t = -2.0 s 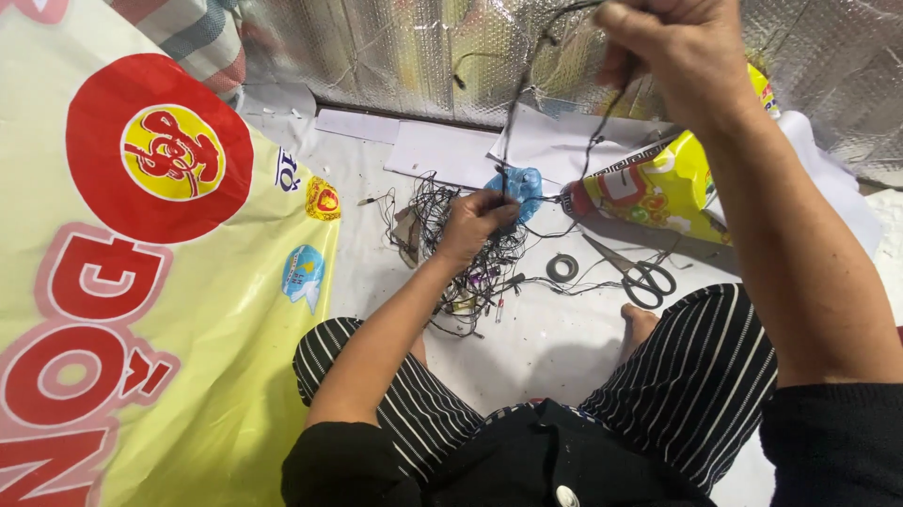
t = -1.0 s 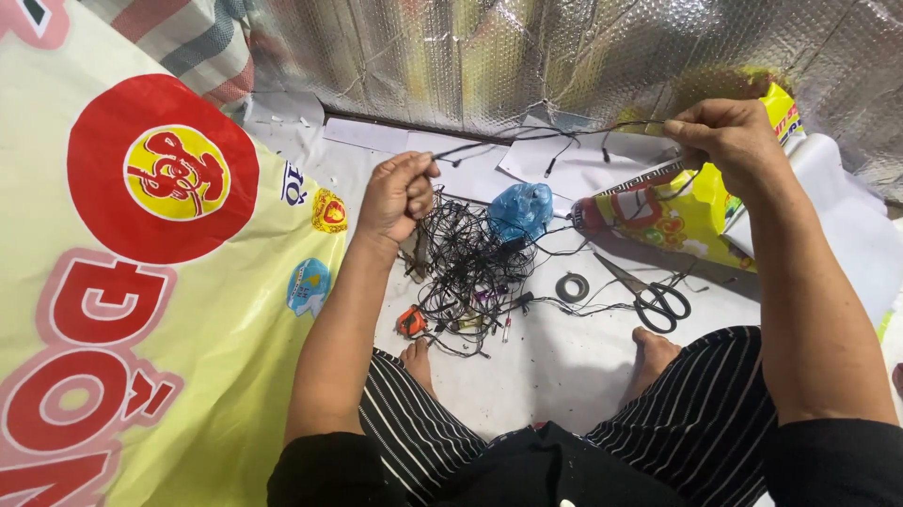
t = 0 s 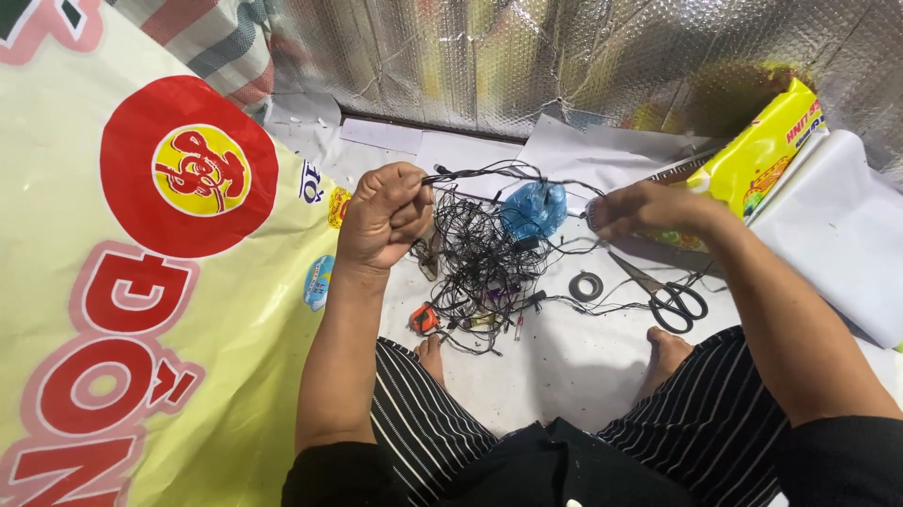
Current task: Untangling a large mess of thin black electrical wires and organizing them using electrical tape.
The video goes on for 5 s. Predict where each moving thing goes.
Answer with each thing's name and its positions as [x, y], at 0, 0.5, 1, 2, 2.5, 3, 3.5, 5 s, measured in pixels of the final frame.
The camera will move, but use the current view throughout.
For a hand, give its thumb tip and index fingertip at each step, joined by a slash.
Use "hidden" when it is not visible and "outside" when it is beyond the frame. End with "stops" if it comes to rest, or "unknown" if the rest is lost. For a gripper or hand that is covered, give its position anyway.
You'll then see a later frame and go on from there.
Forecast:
black string-light wire: [508, 170] [510, 176] [507, 187] [516, 187] [523, 206] [509, 216] [496, 187] [440, 175]
left hand: [413, 177]/[425, 197] [442, 180]/[455, 196] [463, 187]/[475, 201] [456, 206]/[462, 224] [512, 212]/[522, 199] [500, 208]/[505, 228] [466, 187]/[479, 200] [389, 169]/[397, 174]
right hand: [601, 236]/[597, 225] [575, 183]/[564, 166] [540, 187]/[537, 175] [572, 184]/[570, 182] [530, 213]/[525, 219] [519, 212]/[515, 212] [526, 188]/[518, 180] [729, 281]/[721, 294]

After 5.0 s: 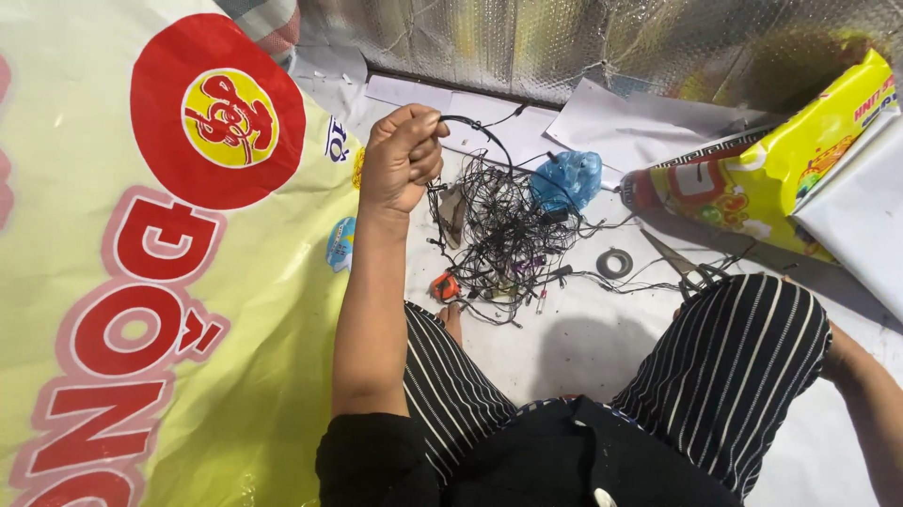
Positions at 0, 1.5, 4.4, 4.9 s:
black string-light wire: [483, 130] [467, 111] [501, 116] [512, 135]
left hand: [428, 119]/[436, 125] [411, 115]/[417, 116] [310, 157]/[315, 163] [336, 152]/[340, 155]
right hand: [777, 269]/[763, 282] [797, 260]/[803, 275] [760, 63]/[761, 63] [743, 113]/[740, 92]

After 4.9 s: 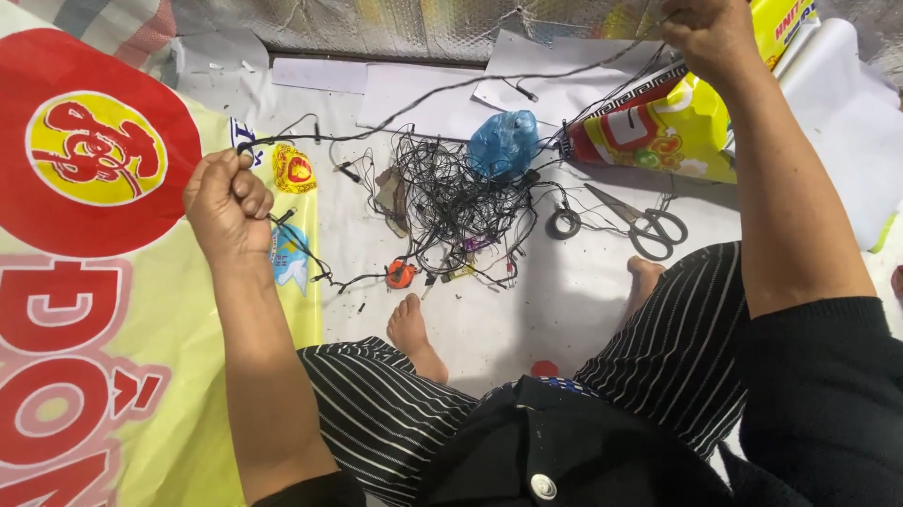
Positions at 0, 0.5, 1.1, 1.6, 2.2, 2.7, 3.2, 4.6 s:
black string-light wire: [423, 99] [429, 135] [431, 139] [433, 150] [445, 147] [390, 49] [385, 157] [413, 166]
left hand: [226, 156]/[233, 158] [324, 141]/[325, 142] [408, 146]/[417, 153] [423, 145]/[432, 154] [436, 148]/[443, 152] [334, 92]/[346, 88] [293, 88]/[306, 88] [332, 99]/[341, 98]
right hand: [665, 29]/[659, 5] [630, 66]/[625, 18] [454, 142]/[445, 136] [444, 153]/[439, 148] [452, 136]/[455, 143] [457, 178]/[448, 172] [447, 212]/[441, 211] [448, 178]/[441, 193]

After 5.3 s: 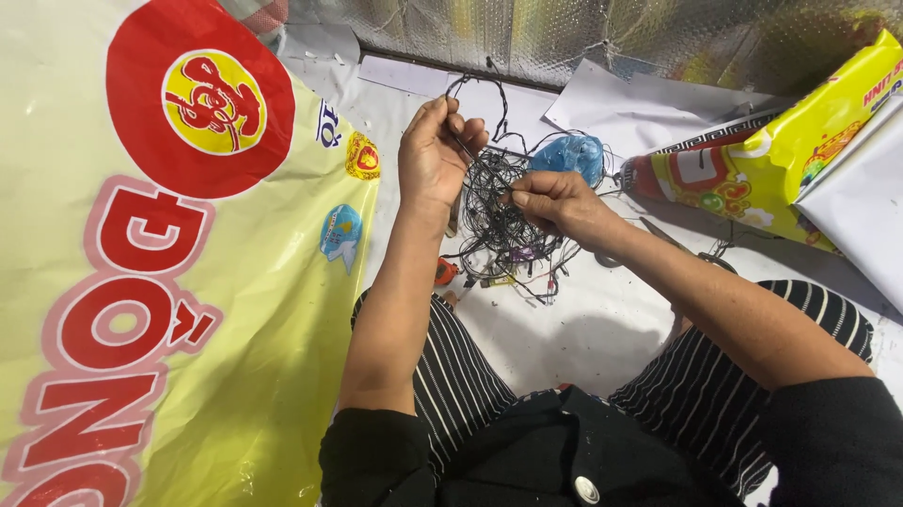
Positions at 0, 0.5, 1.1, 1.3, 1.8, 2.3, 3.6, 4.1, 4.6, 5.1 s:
black string-light wire: [487, 169] [511, 153] [545, 162] [560, 137] [576, 116] [568, 131] [532, 157] [490, 108] [437, 103] [441, 113]
left hand: [437, 102]/[448, 104] [490, 131]/[501, 145] [538, 159]/[547, 166] [501, 143]/[541, 137] [523, 166]/[557, 194] [517, 193]/[523, 205] [525, 153]/[530, 162] [426, 115]/[426, 110] [348, 116]/[350, 117] [379, 125]/[387, 127]
right hand: [517, 199]/[506, 205] [539, 192]/[534, 186] [550, 163]/[549, 161] [597, 126]/[595, 141] [645, 78]/[652, 82] [624, 89]/[632, 93] [542, 149]/[540, 149] [593, 123]/[595, 103] [604, 286]/[599, 272] [609, 290]/[603, 279]

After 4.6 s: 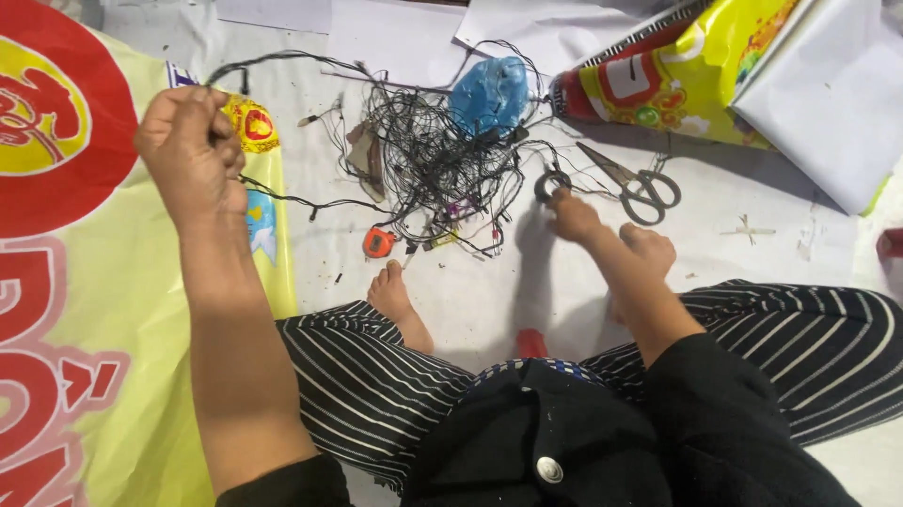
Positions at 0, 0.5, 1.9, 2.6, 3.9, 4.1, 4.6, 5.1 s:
black string-light wire: [317, 59] [325, 73] [472, 205] [481, 203] [484, 210] [486, 212] [487, 205] [481, 163]
roll of black electrical tape: [552, 186] [553, 194] [492, 151] [453, 139] [490, 192] [490, 194] [503, 213] [528, 235]
left hand: [206, 95]/[209, 97] [248, 101]/[260, 102] [490, 153]/[481, 125] [483, 148]/[469, 129] [500, 177]/[486, 166] [500, 186]/[485, 172] [489, 159]/[488, 152] [503, 176]/[502, 139]
right hand: [554, 224]/[547, 210] [560, 227]/[553, 215] [545, 86]/[544, 100] [490, 118]/[494, 99] [518, 110]/[524, 118] [531, 102]/[535, 109] [523, 119]/[524, 129] [522, 121]/[525, 128]

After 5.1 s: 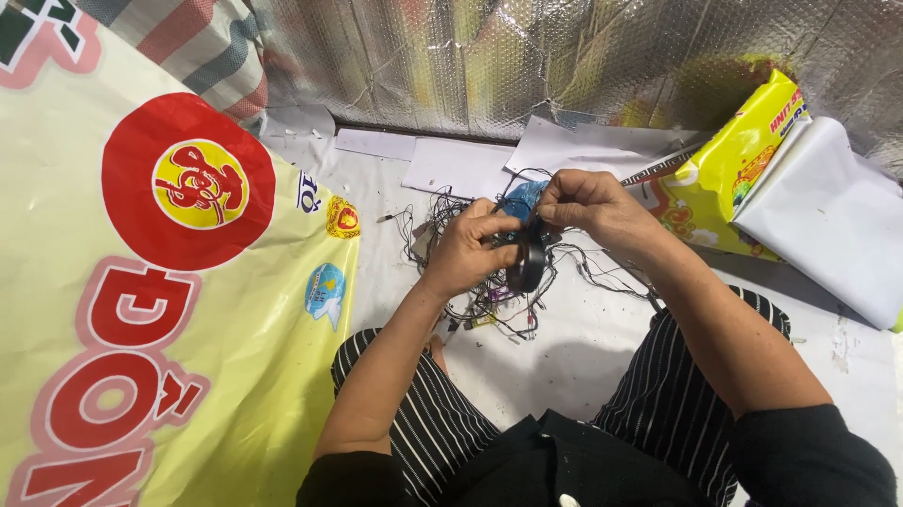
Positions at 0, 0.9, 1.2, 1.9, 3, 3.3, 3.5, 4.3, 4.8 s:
black string-light wire: [508, 242] [501, 230] [491, 240] [492, 242] [490, 244] [492, 248] [492, 246] [520, 271] [523, 269]
roll of black electrical tape: [526, 265] [498, 280] [480, 303] [501, 307] [492, 306] [491, 322] [489, 313] [500, 305] [498, 301]
left hand: [525, 253]/[525, 225] [509, 269]/[524, 251] [491, 294]/[502, 272] [502, 299]/[518, 280] [492, 299]/[512, 279] [495, 309]/[514, 291] [492, 298]/[510, 283] [499, 298]/[516, 277] [501, 294]/[516, 277]
right hand: [540, 211]/[543, 216] [542, 220]/[546, 226] [596, 180]/[600, 186] [525, 280]/[523, 268] [532, 261]/[550, 275] [533, 258]/[550, 272] [538, 252]/[551, 269] [525, 281]/[514, 265] [527, 284]/[526, 272]

